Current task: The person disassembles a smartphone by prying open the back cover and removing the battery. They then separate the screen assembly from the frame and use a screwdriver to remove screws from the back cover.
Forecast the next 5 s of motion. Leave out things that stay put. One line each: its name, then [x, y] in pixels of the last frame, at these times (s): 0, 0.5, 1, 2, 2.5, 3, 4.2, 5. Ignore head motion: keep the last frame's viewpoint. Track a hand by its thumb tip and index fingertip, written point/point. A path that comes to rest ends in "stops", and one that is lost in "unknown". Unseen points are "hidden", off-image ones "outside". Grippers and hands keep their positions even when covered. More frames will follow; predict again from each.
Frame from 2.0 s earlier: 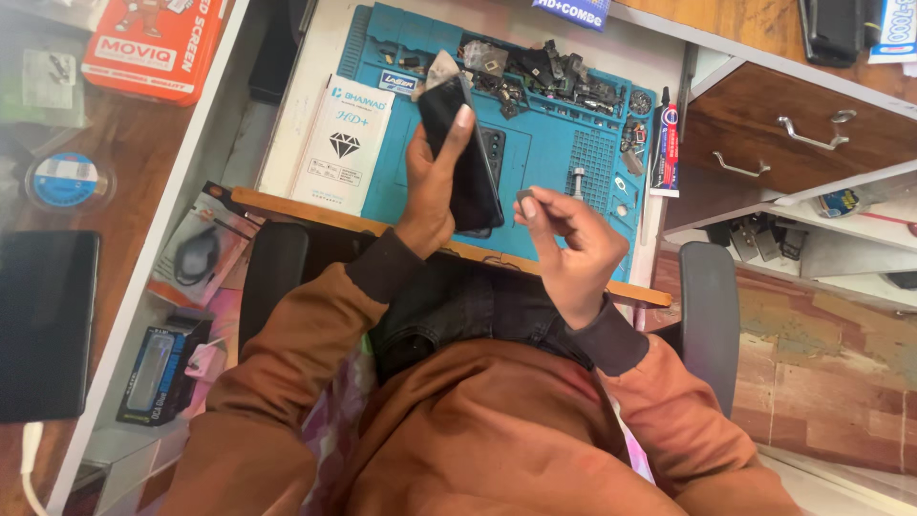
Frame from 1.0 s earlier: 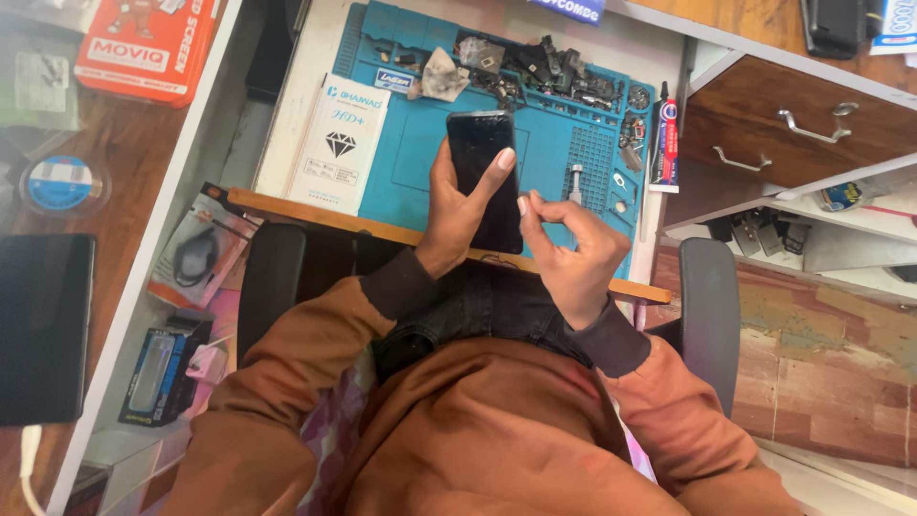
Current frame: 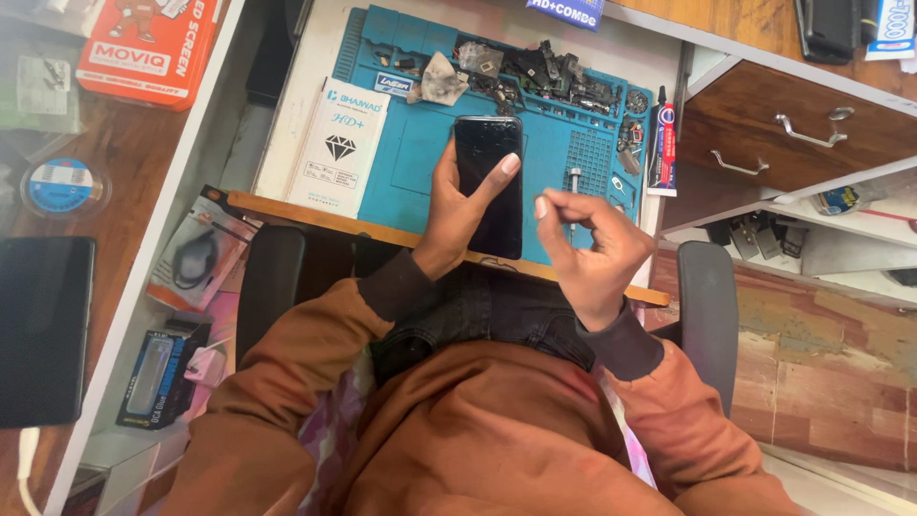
black smartphone with cracked screen: [490, 186] [510, 195] [510, 189] [492, 195] [507, 210] [506, 221] [511, 231] [510, 228]
small dark pry pick: [545, 190] [566, 180] [570, 185] [552, 205] [554, 198] [528, 210] [522, 215] hidden
left hand: [512, 163]/[498, 130] [540, 195]/[531, 143] [543, 204]/[532, 153] [520, 218]/[487, 163] [518, 234]/[494, 179] [520, 242]/[493, 192] [495, 243]/[522, 191] [516, 263]/[541, 161]
right hand: [546, 203]/[555, 193] [575, 186]/[581, 168] [579, 190]/[584, 174] [552, 216]/[547, 202] [564, 202]/[574, 190] [539, 216]/[549, 208] [548, 216]/[535, 205] [549, 210]/[559, 204]

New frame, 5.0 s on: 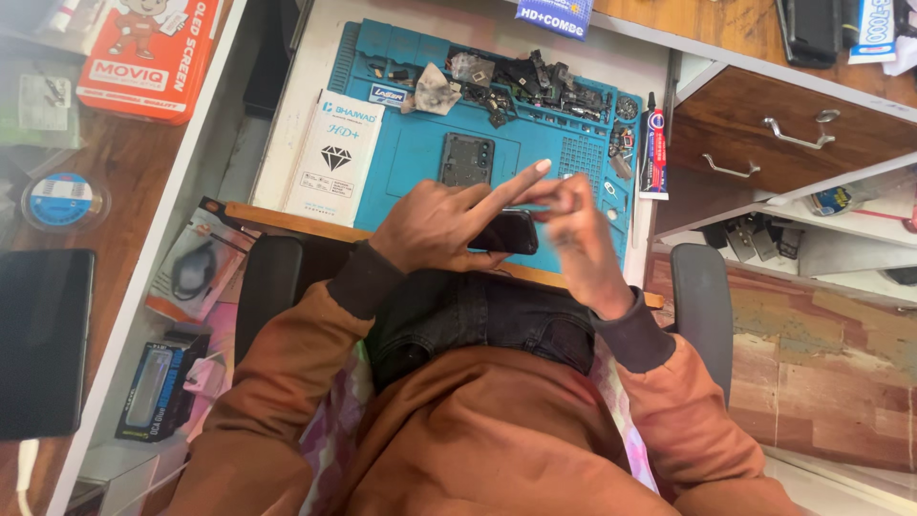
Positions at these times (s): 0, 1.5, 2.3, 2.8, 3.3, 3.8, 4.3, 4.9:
black smartphone with cracked screen: [506, 232] [440, 170] [438, 171] [436, 173] [447, 174] [461, 175] [482, 189] [483, 191]
small dark pry pick: hidden [502, 215] [499, 215] [503, 218] [513, 213] [512, 213] [531, 202] [525, 210]
left hand: [513, 266]/[534, 166] [432, 139]/[431, 124] [438, 143]/[421, 119] [446, 152]/[411, 120] [466, 161]/[408, 121] [486, 174]/[445, 118] [508, 196]/[469, 128] [497, 194]/[450, 137]
right hand: [543, 213]/[554, 208] [514, 222]/[510, 204] [510, 225]/[513, 212] [507, 226]/[505, 213] [513, 223]/[512, 205] [521, 213]/[521, 204] [541, 208]/[538, 191] [523, 212]/[527, 202]

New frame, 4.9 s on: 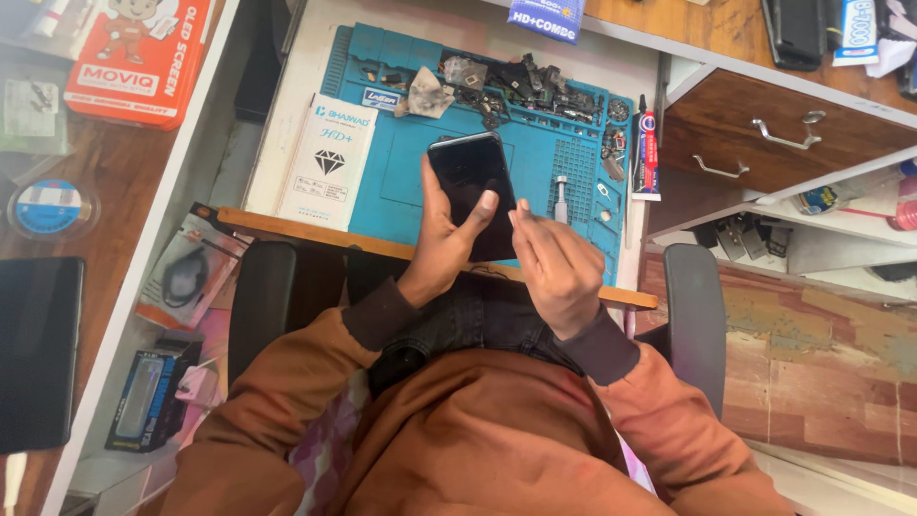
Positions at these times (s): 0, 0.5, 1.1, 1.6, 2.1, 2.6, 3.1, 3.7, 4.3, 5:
black smartphone with cracked screen: [476, 195] [479, 203] [466, 190] [461, 189] [454, 189] [464, 190] [470, 192] [447, 186] [444, 186] [394, 166]
small dark pry pick: [517, 212] [518, 210] [522, 171] [496, 165] [490, 176] [499, 157] [512, 152] hidden hidden hidden
black inner phone frame: hidden [514, 238] [502, 205] [498, 205] [499, 200] [501, 195] [503, 189] [483, 174] [486, 188] [523, 152]
left hand: [489, 198]/[442, 142] [520, 244]/[471, 148] [503, 224]/[459, 137] [501, 222]/[452, 140] [503, 209]/[438, 142] [498, 220]/[439, 134] [500, 233]/[446, 110] [478, 217]/[447, 118] [446, 226]/[441, 98] [376, 189]/[413, 64]
right hand: [516, 215]/[519, 204] [521, 212]/[519, 202] [529, 175]/[529, 157] [504, 169]/[502, 152] [489, 183]/[495, 175] [505, 162]/[506, 150] [519, 154]/[518, 138] [510, 184]/[507, 178] [520, 170]/[514, 164] [556, 144]/[551, 142]

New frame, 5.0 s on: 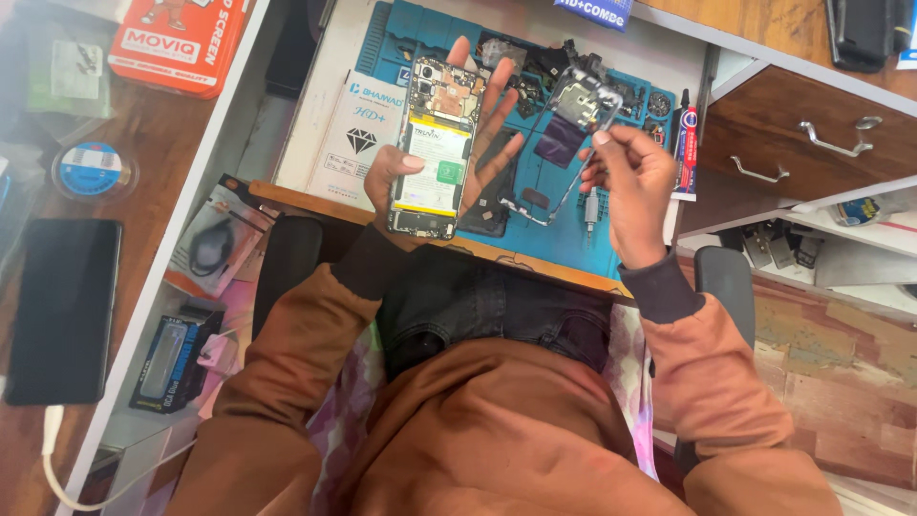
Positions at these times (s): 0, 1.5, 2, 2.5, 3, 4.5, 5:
black smartphone with cracked screen: [436, 149] [499, 177] [499, 177] [493, 183] [521, 163] [608, 127] [562, 135]
black inner phone frame: [563, 143] hidden hidden hidden hidden [488, 169] [488, 169]
left hand: [418, 171]/[463, 43] [505, 179]/[474, 77] [503, 157]/[507, 144] [487, 157]/[496, 148] [509, 159]/[497, 148] [523, 191]/[522, 172] [517, 180]/[492, 109]
right hand: [600, 137]/[594, 135] [503, 216]/[503, 169] [498, 214]/[505, 167] [490, 219]/[503, 173] [531, 179]/[527, 157] [590, 167]/[645, 125] [558, 168]/[584, 130]

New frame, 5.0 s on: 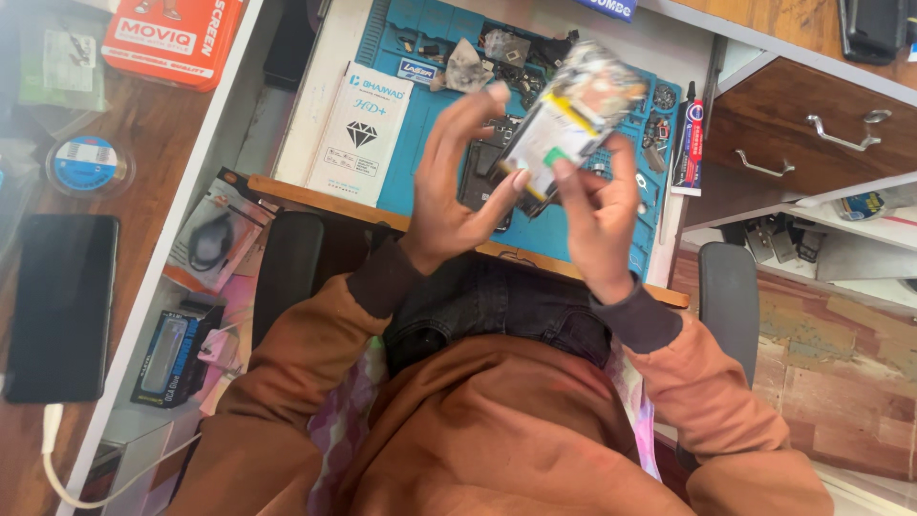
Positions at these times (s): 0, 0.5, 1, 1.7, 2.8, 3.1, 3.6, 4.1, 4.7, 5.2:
black smartphone with cracked screen: [566, 128] [475, 163] [494, 187] [496, 192] [504, 207] [504, 207] [506, 204] [506, 197] [500, 203] [498, 206]
small dark pry pick: [535, 193] [535, 193] [560, 189] hidden [566, 166] [563, 169] [562, 170] [555, 170] [552, 176] [543, 188]
left hand: [520, 175]/[495, 101] [470, 130]/[446, 73] [516, 166]/[489, 99] [514, 166]/[505, 121] [526, 184]/[512, 141] [526, 186]/[512, 144] [528, 183]/[514, 141] [533, 194]/[511, 152] [538, 218]/[504, 158] [543, 236]/[499, 167]
right hand: [561, 162]/[588, 123] [552, 176]/[545, 160] [549, 200]/[555, 181] [607, 165]/[595, 161] [577, 175]/[574, 163] [572, 176]/[572, 165] [568, 181]/[574, 167] [553, 184]/[561, 180] [555, 184]/[558, 174] [546, 205]/[559, 199]

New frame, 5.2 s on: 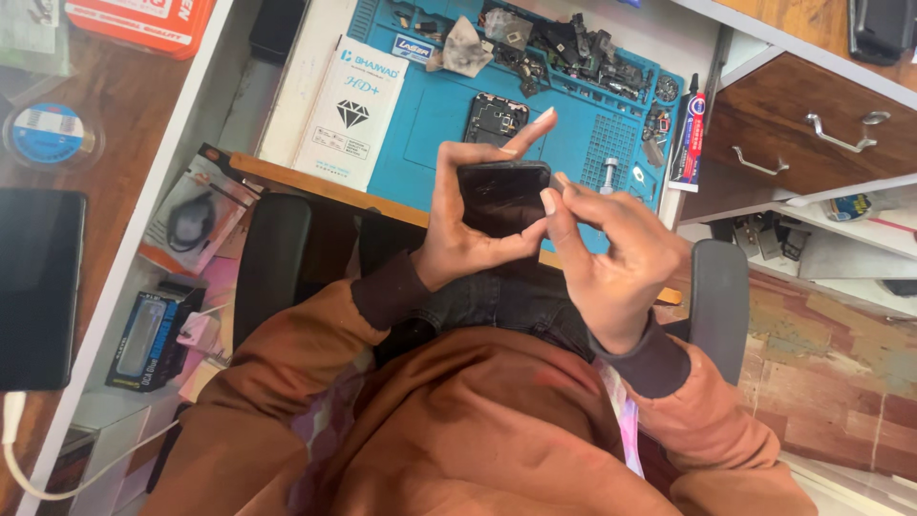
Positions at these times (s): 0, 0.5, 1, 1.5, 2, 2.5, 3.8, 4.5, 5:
black smartphone with cracked screen: [504, 201] [503, 221] [506, 220] [503, 201] [522, 194] [568, 173] [558, 161] [452, 133] [469, 151]
small dark pry pick: [555, 185] [558, 182] [558, 187] [553, 176] [577, 172] [624, 158] [601, 170] hidden hidden
left hand: [549, 234]/[508, 159] [550, 228]/[506, 157] [554, 231]/[509, 159] [546, 212]/[501, 162] [560, 212]/[523, 152] [604, 205]/[570, 133] [591, 186]/[572, 91] [418, 53]/[475, 29] [432, 83]/[512, 50]
right hand: [554, 202]/[569, 196] [568, 198]/[565, 180] [564, 200]/[565, 186] [553, 186]/[562, 181] [573, 182]/[589, 184] [627, 166]/[635, 166] [604, 173]/[619, 166] [550, 207]/[551, 198] [507, 234]/[482, 221]

